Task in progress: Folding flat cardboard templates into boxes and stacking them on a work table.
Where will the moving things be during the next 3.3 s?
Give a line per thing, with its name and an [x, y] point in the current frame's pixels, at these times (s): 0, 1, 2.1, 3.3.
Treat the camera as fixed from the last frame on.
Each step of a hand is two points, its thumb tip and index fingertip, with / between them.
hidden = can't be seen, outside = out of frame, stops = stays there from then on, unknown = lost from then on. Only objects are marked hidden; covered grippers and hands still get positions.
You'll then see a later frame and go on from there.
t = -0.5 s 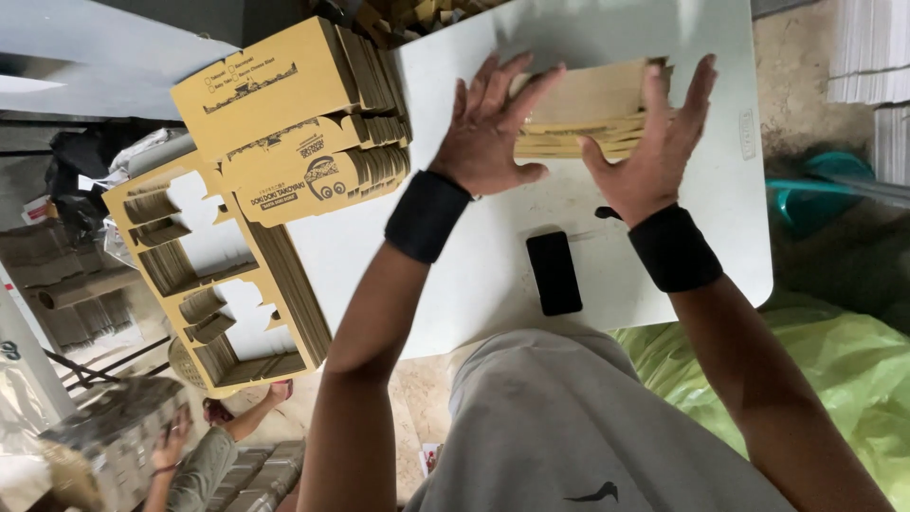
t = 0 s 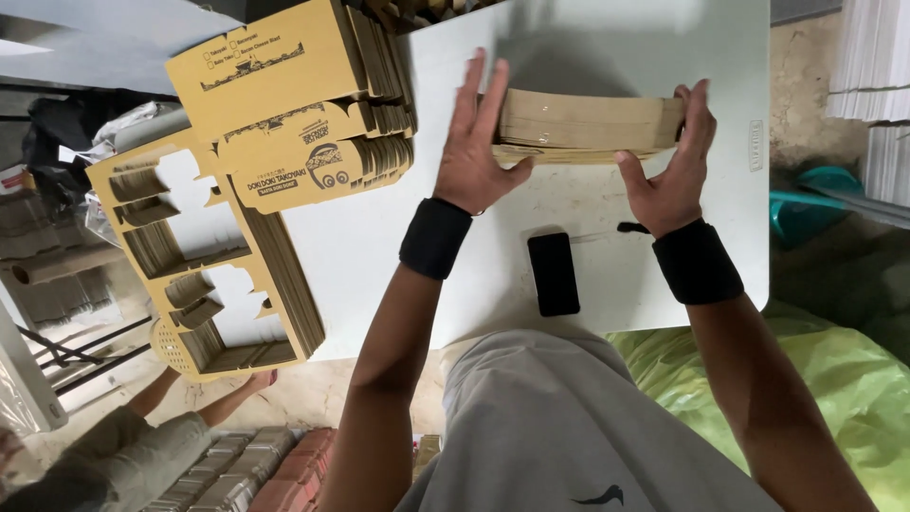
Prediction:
stack of yellow printed cardboard templates: [589, 125] [579, 134] [681, 46] [675, 41]
left hand: [533, 161]/[499, 69] [512, 155]/[471, 94] [621, 56]/[611, 49] [594, 91]/[577, 68]
right hand: [622, 151]/[696, 90] [621, 152]/[692, 88] [735, 11]/[739, 27] outside

